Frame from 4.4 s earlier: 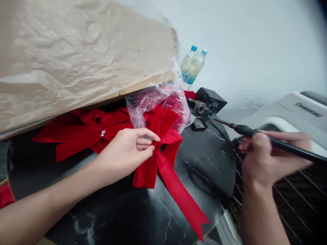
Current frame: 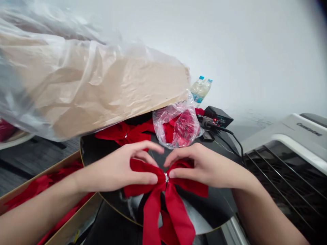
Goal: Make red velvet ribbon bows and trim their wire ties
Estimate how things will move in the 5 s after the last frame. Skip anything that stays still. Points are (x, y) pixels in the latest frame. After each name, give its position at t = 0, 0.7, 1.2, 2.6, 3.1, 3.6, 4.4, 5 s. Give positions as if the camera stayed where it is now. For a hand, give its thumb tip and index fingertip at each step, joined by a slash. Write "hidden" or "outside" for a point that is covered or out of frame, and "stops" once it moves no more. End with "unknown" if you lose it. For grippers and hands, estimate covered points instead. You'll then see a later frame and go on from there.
red velvet bow with wire tie: (166, 179) (164, 165) (164, 165) (164, 165) (164, 165) (164, 165) (169, 168) (185, 161)
small red velvet strip: hidden (170, 127) (171, 122) (178, 127) (178, 129) (177, 133) (227, 170) (202, 170)
right hand: (173, 164)/(169, 163) (176, 125)/(175, 125) (179, 128)/(176, 124) (178, 131)/(177, 128) (178, 132)/(177, 129) (179, 134)/(177, 135) (224, 172)/(225, 174) (203, 171)/(205, 176)

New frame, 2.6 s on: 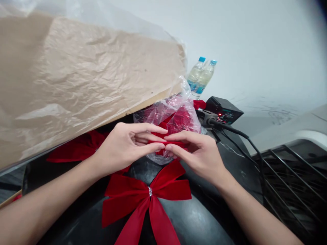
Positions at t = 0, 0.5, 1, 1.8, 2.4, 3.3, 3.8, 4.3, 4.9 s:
red velvet bow with wire tie: (150, 192) (150, 192) (150, 192) (154, 206) (174, 211) (180, 195) (173, 181) (178, 177) (179, 179)
small red velvet strip: (166, 141) (166, 143) (166, 147) (249, 217) (206, 222) (207, 201) (183, 184) stops
left hand: (166, 148)/(169, 135) (165, 150)/(168, 138) (167, 155)/(168, 148) (154, 205)/(158, 213) outside/(181, 180) (186, 188)/(181, 179) (182, 166)/(179, 179) (189, 185)/(175, 182) (183, 185)/(178, 175)
right hand: (167, 147)/(165, 140) (167, 148)/(165, 141) (168, 148)/(167, 150) (244, 222)/(245, 223) (208, 230)/(211, 235) (220, 206)/(223, 211) (186, 197)/(184, 199) (186, 193)/(184, 189) (181, 200)/(183, 194)

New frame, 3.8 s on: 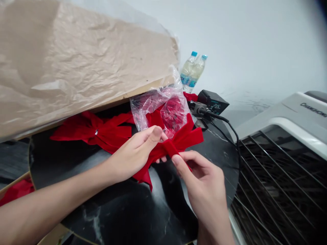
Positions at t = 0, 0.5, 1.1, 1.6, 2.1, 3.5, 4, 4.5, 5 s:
red velvet bow with wire tie: (163, 148) (168, 145) (170, 147) (170, 147) (171, 149) (173, 153) (173, 152) (173, 157) (174, 153)
small red velvet strip: (171, 149) (172, 148) (171, 149) (171, 150) (171, 148) (172, 153) (173, 152) (174, 157) (176, 153)
left hand: (170, 132)/(168, 146) (176, 147)/(165, 146) (171, 148)/(167, 142) (172, 147)/(170, 142) (174, 148)/(168, 143) (173, 144)/(172, 142) (174, 149)/(171, 141) (172, 148)/(166, 140) (175, 158)/(175, 153)
right hand: (173, 157)/(172, 161) (173, 155)/(173, 154) (170, 159)/(172, 159) (169, 160)/(172, 158) (171, 159)/(171, 159) (173, 161)/(173, 167) (174, 160)/(175, 166) (173, 163)/(178, 171) (178, 160)/(182, 162)

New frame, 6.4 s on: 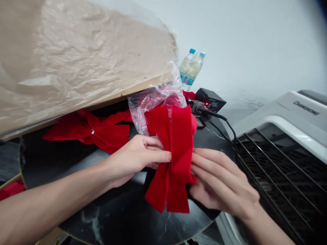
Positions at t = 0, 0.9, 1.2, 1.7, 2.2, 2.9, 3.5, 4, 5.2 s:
red velvet bow with wire tie: (173, 158) (163, 140) (168, 153) (163, 149) (165, 151) (164, 158) (162, 160) (165, 159) (162, 153)
small red velvet strip: (183, 157) (173, 140) (177, 156) (170, 158) (170, 159) (166, 159) (162, 160) (166, 159) (163, 154)
left hand: (179, 160)/(174, 156) (168, 140)/(164, 132) (180, 158)/(165, 149) (168, 151)/(156, 148) (170, 156)/(156, 149) (172, 161)/(161, 140) (163, 167)/(167, 143) (172, 161)/(168, 142) (165, 159)/(160, 160)

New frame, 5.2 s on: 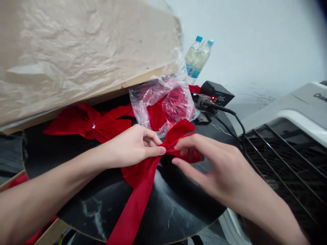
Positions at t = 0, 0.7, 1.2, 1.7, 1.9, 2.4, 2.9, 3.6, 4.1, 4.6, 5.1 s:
red velvet bow with wire tie: (165, 149) (171, 142) (167, 136) (164, 133) (167, 141) (171, 142) (172, 144) (179, 147) (178, 145) (180, 144) (176, 144)
small red velvet strip: (166, 150) (173, 145) (167, 138) (165, 135) (169, 141) (172, 144) (173, 145) (180, 148) (178, 146) (180, 146) (177, 144)
left hand: (169, 155)/(163, 156) (177, 139)/(169, 141) (174, 137)/(166, 130) (171, 139)/(158, 118) (171, 143)/(159, 122) (174, 144)/(161, 124) (176, 145)/(164, 130) (177, 145)/(181, 147) (181, 147)/(180, 147) (178, 148)/(183, 146) (178, 144)/(177, 141)
right hand: (174, 160)/(172, 152) (189, 153)/(183, 149) (173, 149)/(165, 150) (177, 185)/(168, 171) (209, 229)/(200, 228) (182, 149)/(181, 143) (178, 153)/(176, 151) (201, 153)/(204, 141) (220, 145)/(220, 141) (188, 149)/(185, 160) (183, 151)/(179, 161)

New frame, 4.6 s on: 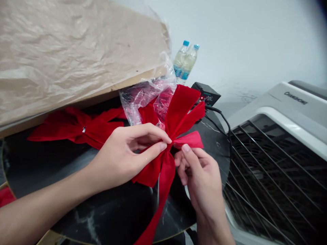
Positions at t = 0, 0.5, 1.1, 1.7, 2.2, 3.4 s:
black soldering iron: (209, 108) (209, 108) (209, 108) (209, 108) (204, 105) (233, 151)
red velvet bow with wire tie: (170, 143) (166, 142) (170, 145) (170, 147) (164, 138) (159, 142)
small red velvet strip: (170, 144) (167, 142) (170, 146) (170, 148) (164, 138) (159, 142)
left hand: (168, 146)/(172, 144) (167, 142)/(167, 140) (170, 148)/(173, 142) (168, 150)/(172, 145) (163, 140)/(164, 133) (158, 146)/(161, 140)
right hand: (177, 147)/(176, 157) (173, 149)/(170, 159) (172, 148)/(169, 149) (171, 148)/(168, 152) (195, 108)/(202, 106) (229, 146)/(234, 142)

